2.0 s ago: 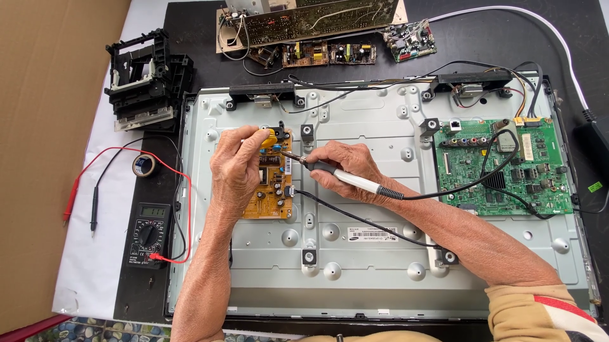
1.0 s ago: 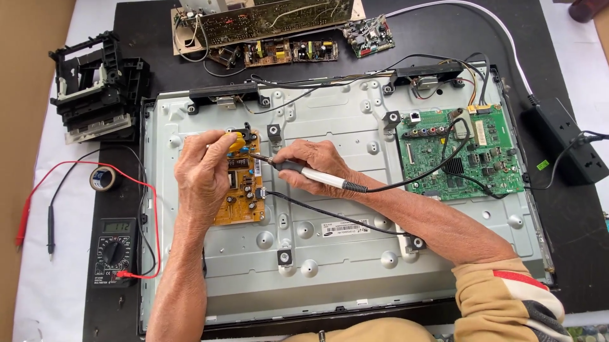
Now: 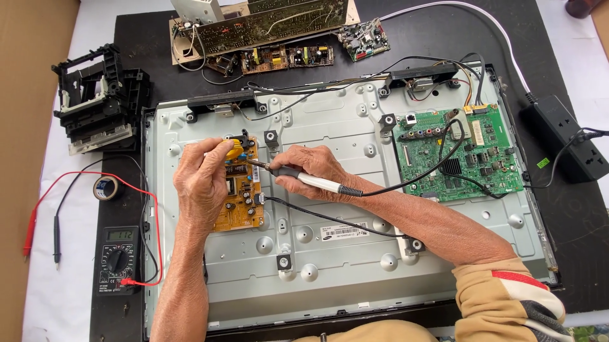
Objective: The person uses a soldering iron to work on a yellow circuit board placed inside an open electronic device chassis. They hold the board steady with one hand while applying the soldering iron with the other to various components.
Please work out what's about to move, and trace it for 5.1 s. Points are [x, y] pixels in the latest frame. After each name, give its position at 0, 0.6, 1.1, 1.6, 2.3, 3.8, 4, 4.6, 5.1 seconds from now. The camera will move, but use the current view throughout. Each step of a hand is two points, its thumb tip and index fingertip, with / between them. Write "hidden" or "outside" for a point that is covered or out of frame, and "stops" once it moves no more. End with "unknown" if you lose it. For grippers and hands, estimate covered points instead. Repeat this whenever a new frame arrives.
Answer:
white and gray soldering iron: [306, 179] [307, 178] [307, 176] [307, 176] [307, 178] [306, 181] [304, 181] [339, 131] [586, 169]
yellow solder wire spool: [233, 148] [234, 148] [233, 147] [234, 146] [232, 147] [226, 149] [231, 155] [217, 140] [380, 159]
left hand: [222, 152]/[234, 143] [223, 152]/[235, 142] [222, 150]/[234, 140] [224, 150]/[234, 140] [221, 150]/[229, 141] [215, 151]/[212, 135] [223, 151]/[222, 137] [207, 145]/[201, 126] [363, 162]/[366, 143]
right hand: [276, 176]/[272, 165] [275, 175]/[273, 164] [277, 174]/[273, 164] [277, 174]/[273, 164] [276, 175]/[273, 164] [274, 180]/[270, 169] [272, 188]/[269, 170] [304, 148]/[300, 129] [551, 171]/[544, 138]

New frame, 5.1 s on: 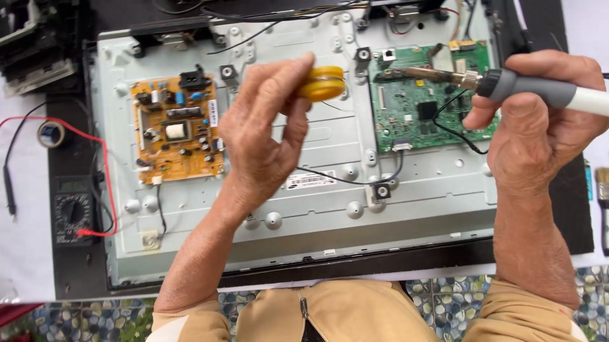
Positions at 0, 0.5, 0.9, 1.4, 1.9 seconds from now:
white and gray soldering iron: [557, 95] [536, 121] [557, 124] [511, 59] [517, 64]
yellow solder wire spool: [322, 84] [403, 85] [416, 66] [381, 62] [383, 65]
left hand: [305, 89]/[302, 60] [388, 94]/[402, 65] [401, 73]/[413, 47] [372, 69]/[375, 47] [374, 77]/[381, 52]
right hand: [516, 97]/[517, 61] [496, 103]/[504, 90] [511, 102]/[514, 89] [469, 48]/[464, 52] [478, 57]/[471, 60]

